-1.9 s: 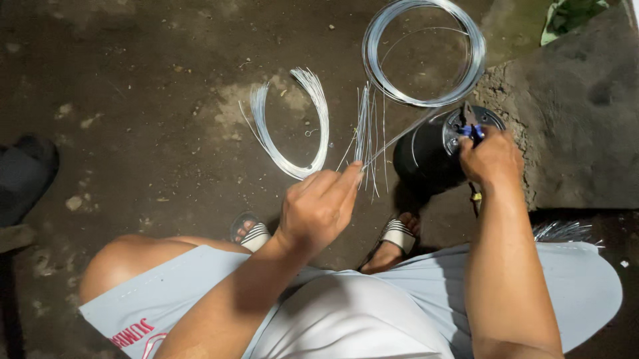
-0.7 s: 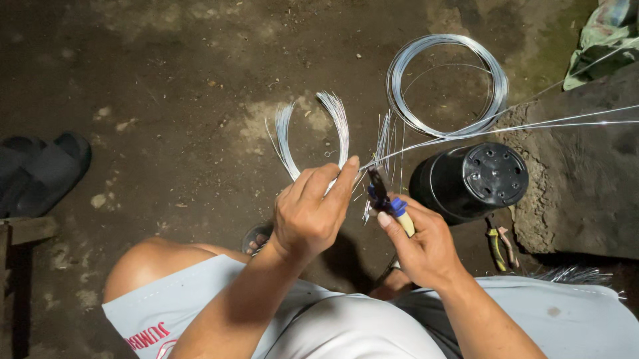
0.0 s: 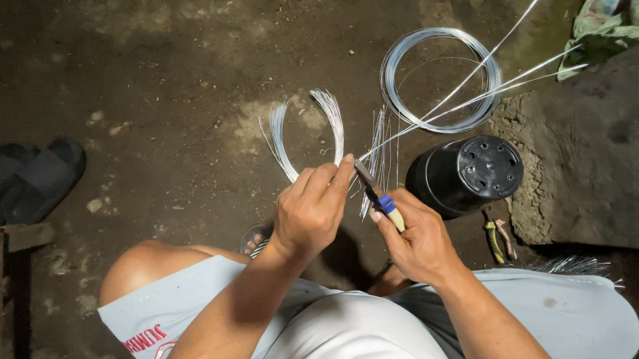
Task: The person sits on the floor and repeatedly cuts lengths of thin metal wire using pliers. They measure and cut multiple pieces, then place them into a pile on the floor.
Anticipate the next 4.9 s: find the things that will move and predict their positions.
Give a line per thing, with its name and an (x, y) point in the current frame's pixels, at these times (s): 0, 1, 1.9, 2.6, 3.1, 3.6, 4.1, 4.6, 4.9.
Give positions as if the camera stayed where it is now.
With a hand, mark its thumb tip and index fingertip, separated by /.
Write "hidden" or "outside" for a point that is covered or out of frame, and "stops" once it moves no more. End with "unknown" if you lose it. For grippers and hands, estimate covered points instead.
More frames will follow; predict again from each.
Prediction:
blue and cream handled pliers: (382, 199) (381, 192) (496, 154) (512, 168) stops
twisted three-strand wire piece: (439, 113) (433, 105) (404, 132) (446, 141) hidden hidden hidden hidden hidden
left hand: (346, 180)/(349, 154) (346, 172)/(351, 153) (363, 177)/(372, 179) (394, 190)/(401, 200) (342, 134)/(339, 137) (320, 201)/(316, 186) (316, 186)/(319, 187) (319, 182)/(320, 183) (326, 166)/(325, 163)
right hand: (375, 215)/(376, 202) (375, 208)/(380, 206) (478, 163)/(501, 163) (413, 167)/(403, 165) outside (613, 307)/(609, 310) (637, 272)/(636, 268) (428, 212)/(429, 195) (402, 192)/(406, 182)

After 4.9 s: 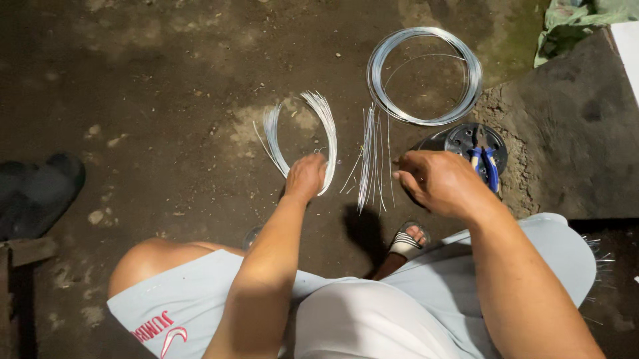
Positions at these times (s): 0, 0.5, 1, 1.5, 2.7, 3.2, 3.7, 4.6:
long thin silver wire: hidden (421, 152) (445, 143) (402, 193) (345, 204) (392, 125) (359, 219) (330, 155)
left hand: (324, 166)/(322, 164) (398, 148)/(403, 142) (346, 112)/(335, 87) (271, 72)/(284, 63) (340, 106)/(347, 101) (382, 136)/(382, 129) (331, 109)/(345, 106) (222, 95)/(235, 95)
right hand: (396, 177)/(399, 169) (424, 121)/(421, 114) (507, 66)/(498, 58) (429, 133)/(427, 112) (364, 180)/(362, 167) (401, 124)/(406, 109) (357, 162)/(357, 139) (375, 177)/(378, 169)

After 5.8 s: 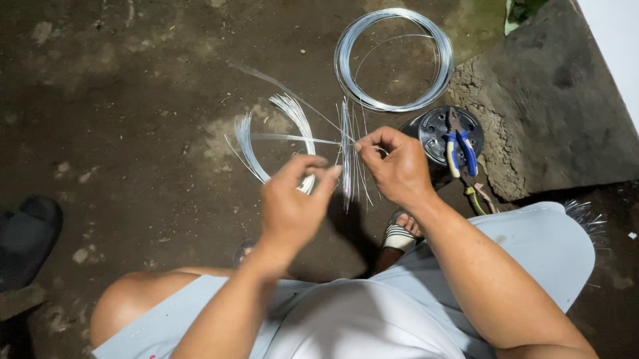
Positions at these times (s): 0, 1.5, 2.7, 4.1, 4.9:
long thin silver wire: (324, 132) (327, 175) (268, 166) (315, 151) (344, 169)
left hand: (327, 165)/(313, 154) (335, 180)/(330, 186) (345, 187)/(342, 186) (343, 188)/(343, 192) (342, 178)/(343, 160)
right hand: (357, 147)/(360, 149) (346, 188)/(347, 183) (357, 186)/(354, 192) (355, 190)/(355, 190) (359, 170)/(364, 175)

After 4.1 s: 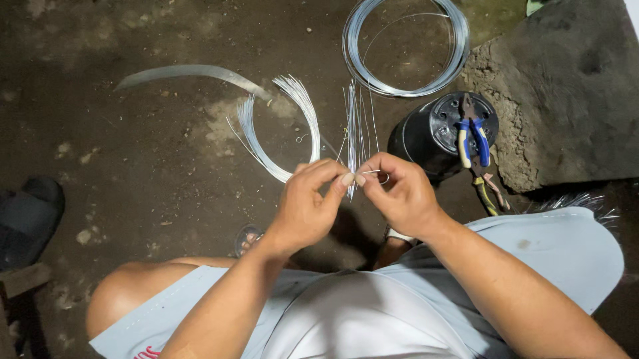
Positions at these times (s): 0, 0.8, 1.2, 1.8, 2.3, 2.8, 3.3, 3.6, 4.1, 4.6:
long thin silver wire: (319, 140) (350, 160) (384, 165) (426, 103) (295, 81) (276, 59) (274, 18) (259, 9) (302, 4) (339, 85)
straight thin silver wire: hidden hidden hidden hidden hidden (374, 137) (358, 82) (335, 22) (357, 31) (346, 91)
left hand: (348, 180)/(348, 184) (348, 169)/(349, 151) (360, 177)/(365, 172) (328, 165)/(336, 159) (307, 144)/(318, 129) (283, 130)/(298, 118) (276, 116)/(285, 102) (264, 115)/(277, 101) (287, 127)/(303, 116) (321, 156)/(342, 156)
right hand: (361, 181)/(361, 182) (365, 160)/(371, 166) (412, 132)/(427, 149) (528, 52)/(520, 72) (363, 173)/(367, 152) (370, 170)/(370, 163) (361, 121)/(360, 119) (360, 101)/(361, 95) (381, 86)/(381, 79) (346, 122)/(343, 122)

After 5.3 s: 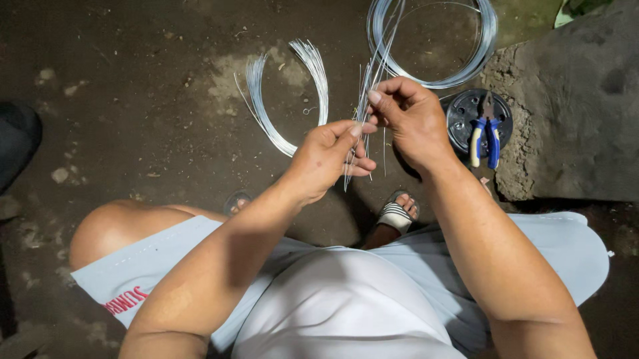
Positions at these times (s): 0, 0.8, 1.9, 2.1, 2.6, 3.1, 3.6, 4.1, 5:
long thin silver wire: (371, 80) (433, 80) (366, 124) (354, 135) (391, 113) (373, 123) (367, 130) (360, 121) (361, 153)
straight thin silver wire: (377, 82) (433, 82) (366, 124) (354, 135) (391, 113) (375, 122) (369, 130) (363, 120) (363, 153)
left hand: (357, 127)/(375, 129) (362, 152)/(369, 166) (391, 137)/(380, 93) (414, 179)/(429, 145) (383, 139)/(383, 99) (376, 127)/(380, 112) (372, 133)/(375, 123) (361, 128)/(365, 125) (366, 157)/(370, 151)
right hand: (373, 94)/(373, 97) (482, 46)/(467, 38) (392, 110)/(391, 115) (397, 107)/(396, 113) (411, 103)/(407, 108) (383, 123)/(383, 128) (423, 105)/(411, 114) (380, 129)/(383, 116) (381, 153)/(372, 155)

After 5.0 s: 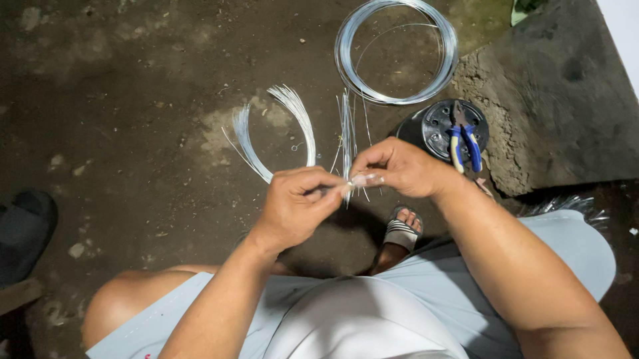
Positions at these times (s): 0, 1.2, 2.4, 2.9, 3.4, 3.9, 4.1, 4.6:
long thin silver wire: (339, 185) (335, 171) (335, 169) (331, 170) (336, 180) (347, 198) (342, 187) (333, 180)
straight thin silver wire: (341, 185) (337, 171) (337, 169) (333, 170) (338, 180) (349, 198) (344, 187) (335, 180)
left hand: (342, 191)/(345, 184) (334, 175)/(334, 170) (336, 172)/(336, 165) (330, 174)/(329, 169) (338, 184)/(337, 179) (345, 204)/(349, 198) (340, 193)/(342, 185) (334, 187)/(337, 179)
right hand: (360, 181)/(353, 183) (351, 183)/(347, 184) (355, 178)/(347, 179) (371, 178)/(373, 171) (358, 194)/(351, 179) (359, 189)/(357, 193) (357, 187)/(353, 195) (350, 186)/(345, 199)

